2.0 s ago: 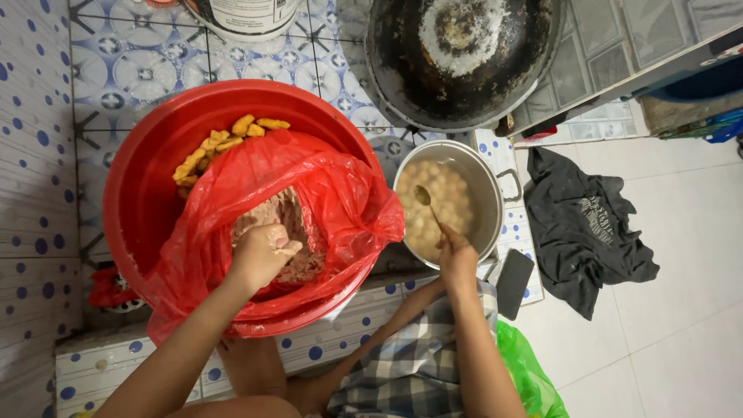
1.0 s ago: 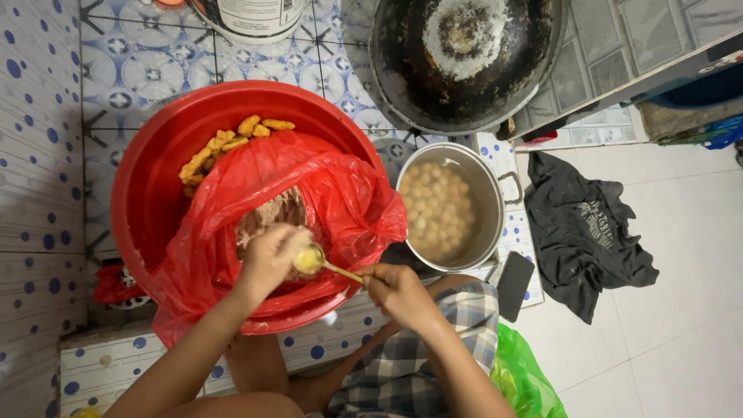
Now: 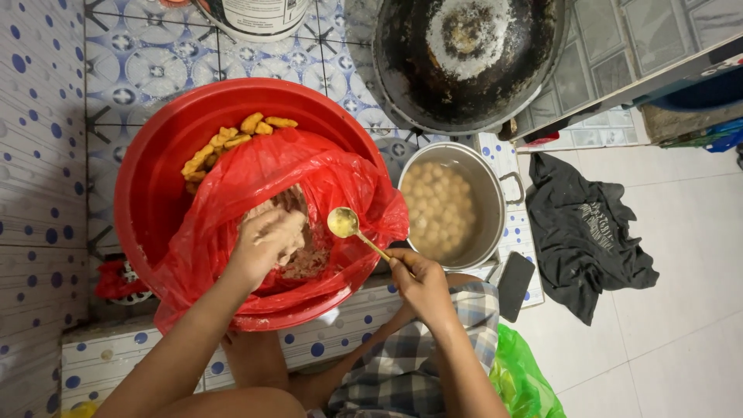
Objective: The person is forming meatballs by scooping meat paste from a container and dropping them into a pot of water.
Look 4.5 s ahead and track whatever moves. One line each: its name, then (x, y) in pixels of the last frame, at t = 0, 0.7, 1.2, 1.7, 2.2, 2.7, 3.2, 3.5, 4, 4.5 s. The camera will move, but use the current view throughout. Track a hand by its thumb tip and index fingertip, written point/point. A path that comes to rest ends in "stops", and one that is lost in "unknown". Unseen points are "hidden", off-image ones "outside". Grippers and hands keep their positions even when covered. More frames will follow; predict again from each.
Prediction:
gold metal spoon: (363, 239) (362, 236) (360, 236) (359, 235) (367, 224) (333, 221) (312, 242) (329, 257) (440, 199) (442, 196)
handful of meat paste: (280, 232) (272, 226) (273, 228) (280, 224) (279, 229) (291, 230) (277, 240) (274, 247) (281, 238) (279, 235)
raw meatball: hidden hidden hidden hidden hidden hidden (287, 229) (300, 245) (426, 187) hidden
left hand: (297, 234)/(300, 220) (293, 221)/(287, 233) (295, 231)/(282, 239) (306, 237)/(302, 216) (305, 222)/(303, 230) (318, 239)/(306, 228) (302, 238)/(299, 226) (296, 246)/(292, 242) (287, 247)/(291, 241) (292, 239)/(286, 231)
right hand: (393, 263)/(384, 257) (392, 262)/(383, 256) (392, 261)/(381, 255) (393, 261)/(381, 255) (398, 254)/(386, 245) (372, 264)/(363, 241) (343, 277)/(333, 261) (360, 274)/(351, 267) (453, 220)/(449, 213) (455, 224)/(450, 213)

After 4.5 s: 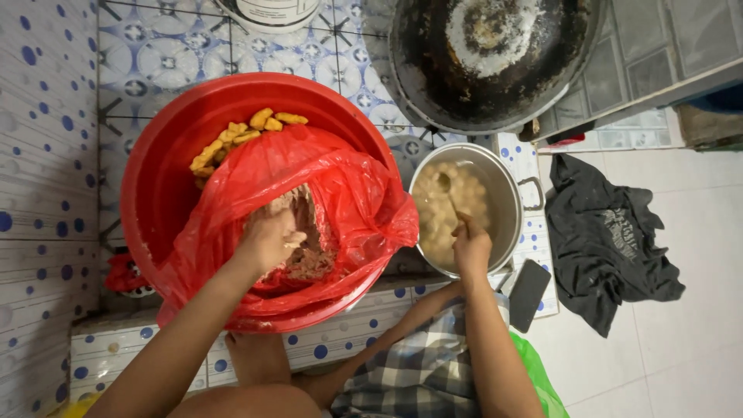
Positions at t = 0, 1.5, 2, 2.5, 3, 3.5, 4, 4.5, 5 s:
gold metal spoon: (452, 200) (479, 208) (477, 201) (473, 198) (470, 196) (471, 198) (419, 206) (407, 215) (402, 212)
handful of meat paste: (282, 235) (272, 244) (277, 244) (263, 225) (281, 224) (278, 222) (286, 226) (285, 232) (290, 235)
left hand: (296, 239)/(290, 230) (277, 256)/(277, 249) (291, 253)/(295, 238) (280, 238)/(275, 204) (286, 244)/(289, 207) (305, 229)/(286, 212) (312, 232)/(309, 211) (307, 228)/(303, 227) (305, 242)/(292, 237)
right hand: (463, 229)/(459, 218) (482, 231)/(481, 223) (481, 226)/(480, 218) (478, 222)/(476, 214) (476, 222)/(475, 213) (476, 223)/(475, 215) (432, 240)/(429, 228) (420, 247)/(415, 234) (417, 247)/(411, 232)

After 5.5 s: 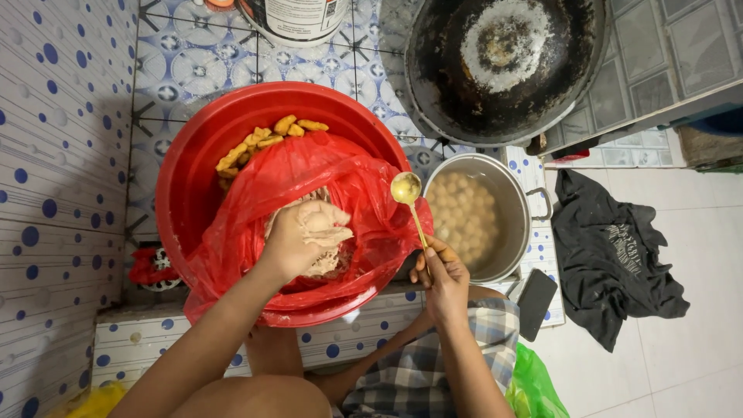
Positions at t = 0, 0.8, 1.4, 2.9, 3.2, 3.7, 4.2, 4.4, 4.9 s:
gold metal spoon: (414, 215) (375, 222) (364, 231) (499, 223) (494, 223) (478, 214) (476, 212) (440, 214) (395, 221)
handful of meat paste: (318, 229) (327, 226) (321, 225) (299, 234) (315, 241) (304, 235) (311, 236) (324, 236) (317, 232)
left hand: (341, 244)/(343, 219) (351, 235)/(341, 216) (346, 224)/(339, 220) (305, 244)/(303, 235) (321, 238)/(321, 235) (311, 217)/(319, 219) (327, 228)/(327, 219) (342, 233)/(323, 235) (341, 230)/(340, 217)
right hand: (430, 249)/(425, 235) (408, 266)/(400, 244) (390, 261)/(377, 250) (506, 249)/(503, 240) (501, 248)/(497, 241) (490, 231)/(489, 232) (485, 242)/(482, 233) (458, 247)/(456, 235) (413, 252)/(406, 240)

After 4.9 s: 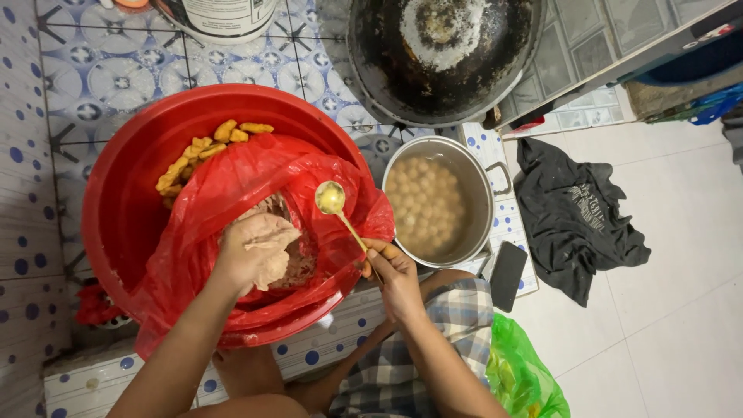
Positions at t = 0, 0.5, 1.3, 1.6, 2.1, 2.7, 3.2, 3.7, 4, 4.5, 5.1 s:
gold metal spoon: (346, 222) (347, 223) (475, 186) (508, 192) (399, 183) (309, 222) (309, 246) (420, 207) (424, 201) (332, 240) (341, 238)
handful of meat paste: (266, 245) (258, 241) (260, 240) (268, 238) (263, 241) (275, 247) (269, 247) (272, 245) (272, 246) (263, 226) (242, 218)
raw meatball: hidden hidden hidden hidden hidden (267, 230) (281, 238) (399, 189) hidden hidden hidden
left hand: (291, 239)/(289, 226) (268, 212)/(265, 224) (285, 224)/(283, 233) (297, 243)/(292, 219) (278, 224)/(283, 227) (293, 230)/(280, 242) (281, 242)/(284, 238) (286, 250)/(282, 248) (284, 244)/(280, 246) (250, 175)/(252, 204) (252, 197)/(248, 187)
right hand: (367, 251)/(360, 239) (368, 252)/(362, 240) (465, 219)/(459, 220) (494, 220)/(501, 210) (411, 226)/(409, 208) (352, 258)/(333, 241) (339, 271)/(329, 268) (436, 232)/(430, 229) (433, 224)/(429, 216) (360, 258)/(351, 250) (374, 257)/(364, 249)

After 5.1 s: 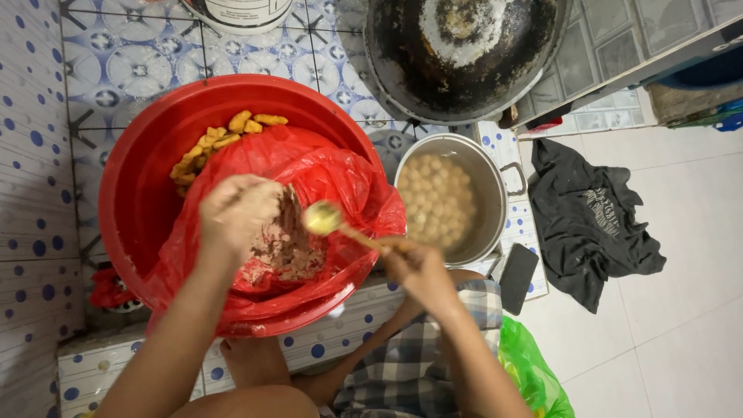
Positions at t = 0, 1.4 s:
gold metal spoon: (352, 233) (443, 203)
handful of meat paste: (253, 209) (291, 243)
left hand: (264, 188)/(260, 178) (320, 254)/(304, 232)
right hand: (385, 254)/(375, 245) (453, 230)/(450, 223)

